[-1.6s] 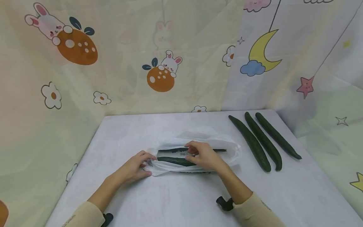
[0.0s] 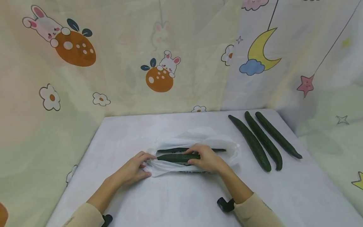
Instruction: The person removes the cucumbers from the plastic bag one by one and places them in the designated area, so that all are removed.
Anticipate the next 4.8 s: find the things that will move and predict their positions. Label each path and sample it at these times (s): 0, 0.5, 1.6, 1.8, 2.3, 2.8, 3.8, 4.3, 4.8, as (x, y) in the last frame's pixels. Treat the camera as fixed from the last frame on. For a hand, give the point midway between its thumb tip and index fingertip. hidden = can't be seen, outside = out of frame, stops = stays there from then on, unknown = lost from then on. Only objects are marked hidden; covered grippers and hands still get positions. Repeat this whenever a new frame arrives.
dark green cucumber: (187, 158) (187, 152) (187, 131) (193, 124) (218, 116) (236, 117) (242, 134) (238, 137) (239, 139)
right hand: (188, 159) (192, 154) (194, 134) (199, 127) (221, 117) (240, 116) (244, 130) (241, 133) (241, 135)

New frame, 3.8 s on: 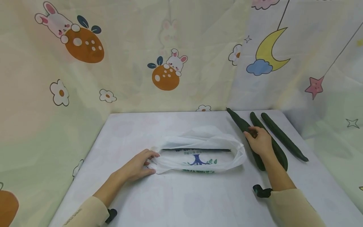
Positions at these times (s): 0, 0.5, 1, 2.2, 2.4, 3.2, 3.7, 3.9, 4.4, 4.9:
dark green cucumber: (247, 134) (244, 137) (244, 139) (247, 143) stops
dark green cucumber: (196, 149) (196, 149) (196, 149) (196, 149) (196, 149) (192, 146) (192, 147) (192, 148) (184, 149) (181, 149)
left hand: (158, 165) (158, 165) (158, 165) (157, 164) (157, 161) (163, 163) (161, 163) (159, 164) (152, 163) (148, 161)
right hand: (250, 131) (247, 134) (247, 136) (204, 142) (196, 154) (198, 148) (201, 148) (199, 149) (192, 150) (189, 151)

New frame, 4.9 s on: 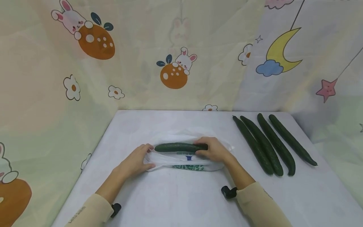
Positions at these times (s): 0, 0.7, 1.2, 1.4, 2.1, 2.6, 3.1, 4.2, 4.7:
dark green cucumber: (188, 148) (184, 132) (189, 121) (193, 118) (212, 116) (233, 117) (240, 128) (239, 137) (239, 137)
left hand: (155, 158) (154, 159) (154, 163) (154, 165) stops
right hand: (196, 150) (194, 140) (197, 130) (202, 128) (221, 125) (239, 123) (246, 133) (245, 139) (243, 137)

